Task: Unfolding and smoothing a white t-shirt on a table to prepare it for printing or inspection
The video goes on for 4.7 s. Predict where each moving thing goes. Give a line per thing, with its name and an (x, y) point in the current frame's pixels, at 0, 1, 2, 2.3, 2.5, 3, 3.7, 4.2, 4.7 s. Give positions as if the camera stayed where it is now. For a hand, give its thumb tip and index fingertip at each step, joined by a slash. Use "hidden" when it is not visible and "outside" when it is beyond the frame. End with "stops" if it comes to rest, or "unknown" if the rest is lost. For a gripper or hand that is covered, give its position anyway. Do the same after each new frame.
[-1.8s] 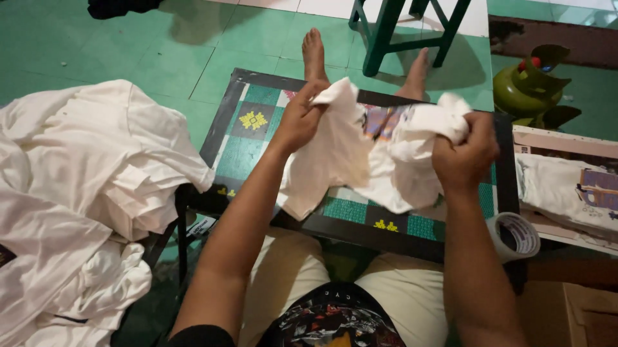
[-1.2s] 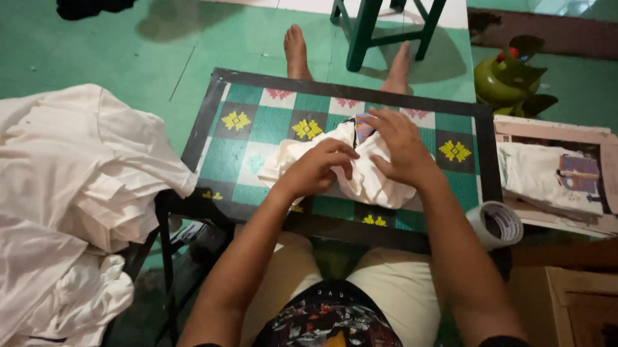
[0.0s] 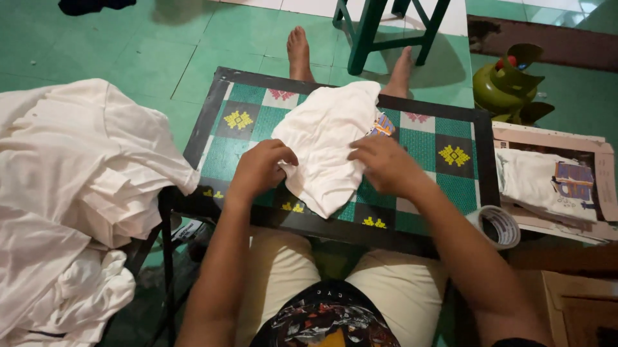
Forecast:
white t-shirt with purple and orange print: (326, 145) (352, 140) (339, 139) (341, 137) (343, 138) (335, 143) (346, 172) (348, 176) (349, 162)
left hand: (281, 170)/(291, 165) (303, 167)/(298, 144) (271, 159)/(261, 132) (264, 149)/(258, 148) (267, 153)/(266, 149) (319, 174)/(321, 166) (302, 156)/(301, 143) (319, 109)/(316, 108) (291, 114)/(276, 95)
right hand: (367, 169)/(352, 158) (407, 147)/(415, 147) (399, 147)/(410, 154) (411, 195)/(408, 184) (407, 164)/(417, 158) (392, 169)/(398, 162) (404, 170)/(409, 159) (381, 122)/(391, 113) (416, 129)/(437, 112)

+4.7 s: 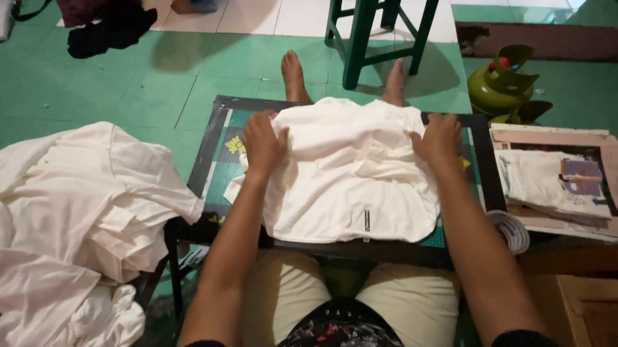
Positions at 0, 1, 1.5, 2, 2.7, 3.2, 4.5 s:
left hand: (287, 131)/(270, 114) (317, 133)/(316, 119) (307, 123)/(305, 107) (306, 130)/(293, 128) (302, 102)/(298, 76) (297, 137)/(281, 136) (293, 225)/(286, 213)
right hand: (411, 135)/(430, 117) (410, 139)/(423, 129) (394, 111)/(403, 101) (388, 122)/(405, 130) (398, 107)/(406, 93) (398, 145)/(410, 139) (384, 224)/(386, 211)

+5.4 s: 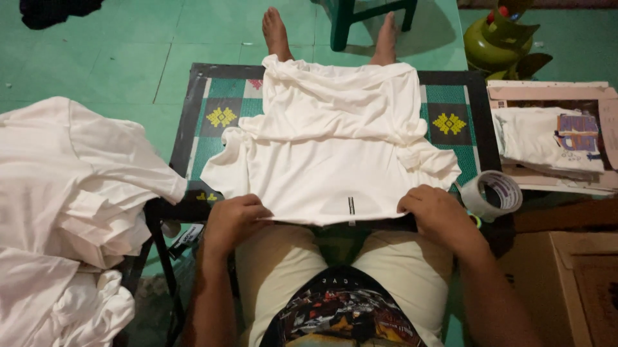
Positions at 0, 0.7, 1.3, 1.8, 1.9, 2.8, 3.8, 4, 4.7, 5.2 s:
white t-shirt with purple and orange print: (336, 145) (340, 146) (339, 144) (335, 144) (335, 144) (335, 139) (338, 155) (338, 165) (353, 122) (347, 111)
left hand: (271, 219)/(266, 216) (281, 148)/(275, 122) (272, 63)/(268, 65) (311, 169)/(309, 151) (306, 222)/(305, 190) (268, 204)/(276, 195) (259, 235)/(231, 231) (257, 257)/(234, 256) (272, 52)/(240, 64) (294, 117)/(292, 100)
right hand: (415, 208)/(404, 209) (379, 151)/(379, 134) (382, 56)/(392, 18) (393, 146)/(393, 125) (392, 201)/(395, 170) (412, 209)/(413, 199) (432, 240)/(438, 239) (438, 268)/(456, 260) (445, 74)/(466, 72) (385, 129)/(393, 109)

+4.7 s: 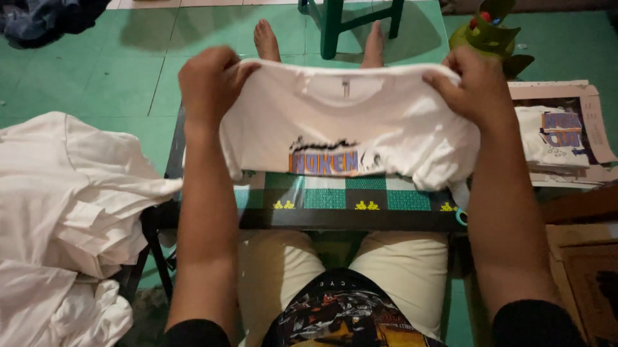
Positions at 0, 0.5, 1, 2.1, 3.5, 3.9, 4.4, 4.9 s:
white t-shirt with purple and orange print: (343, 125) (338, 115) (338, 113) (326, 147) (323, 125) (324, 126) (324, 133) (326, 161)
left hand: (261, 61)/(231, 74) (286, 123)/(284, 107) (258, 145)/(261, 140) (258, 127)/(254, 118) (233, 64)/(229, 56) (280, 188)/(278, 173) (251, 194)/(251, 194) (258, 185)/(259, 170)
right hand: (428, 76)/(447, 74) (376, 132)/(382, 112) (385, 153)/(380, 142) (391, 123)/(395, 101) (399, 75)/(393, 63) (373, 182)/(372, 155) (384, 188)/(380, 184) (388, 179)/(384, 164)

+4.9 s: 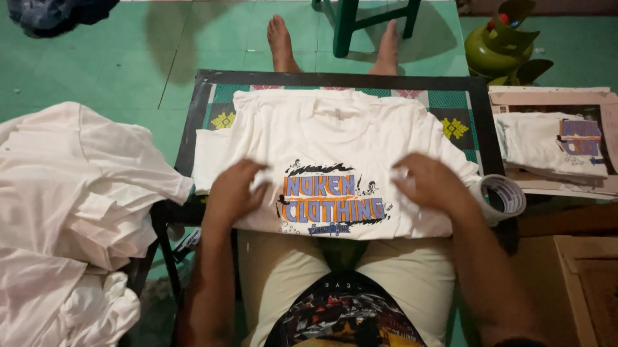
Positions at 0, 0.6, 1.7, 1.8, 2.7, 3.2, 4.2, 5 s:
white t-shirt with purple and orange print: (336, 162) (337, 163) (338, 145) (338, 146) (338, 147) (338, 147) (338, 146) (340, 153)
left hand: (267, 184)/(268, 169) (267, 105)/(264, 99) (261, 151)/(247, 133) (259, 152)/(244, 132) (211, 114)/(208, 118) (290, 162)/(281, 136) (270, 214)/(273, 204) (306, 111)/(307, 96)
right hand: (399, 183)/(395, 168) (396, 117)/(398, 109) (389, 164)/(403, 134) (394, 157)/(408, 130) (368, 203)/(376, 168) (367, 202)/(376, 166) (440, 210)/(426, 203) (399, 115)/(399, 104)

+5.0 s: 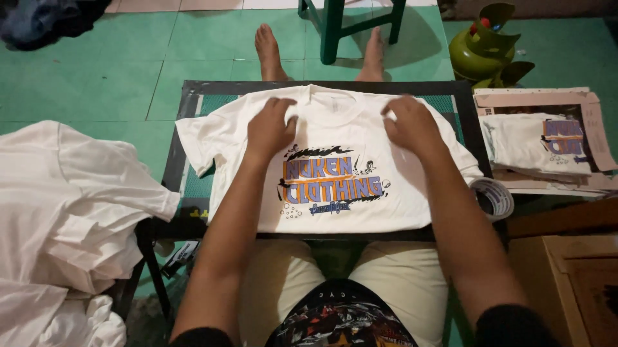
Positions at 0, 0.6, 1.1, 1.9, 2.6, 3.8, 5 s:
left hand: (294, 119)/(295, 104) (281, 99)/(286, 86) (268, 89)/(265, 82) (316, 129)/(306, 108) (326, 177)/(309, 145) (338, 218)/(336, 218) (387, 144)/(377, 116)
right hand: (387, 120)/(387, 110) (371, 89)/(386, 28) (362, 75)/(381, 26) (344, 130)/(360, 99) (359, 172)/(381, 138) (432, 214)/(419, 207) (428, 111)/(434, 108)

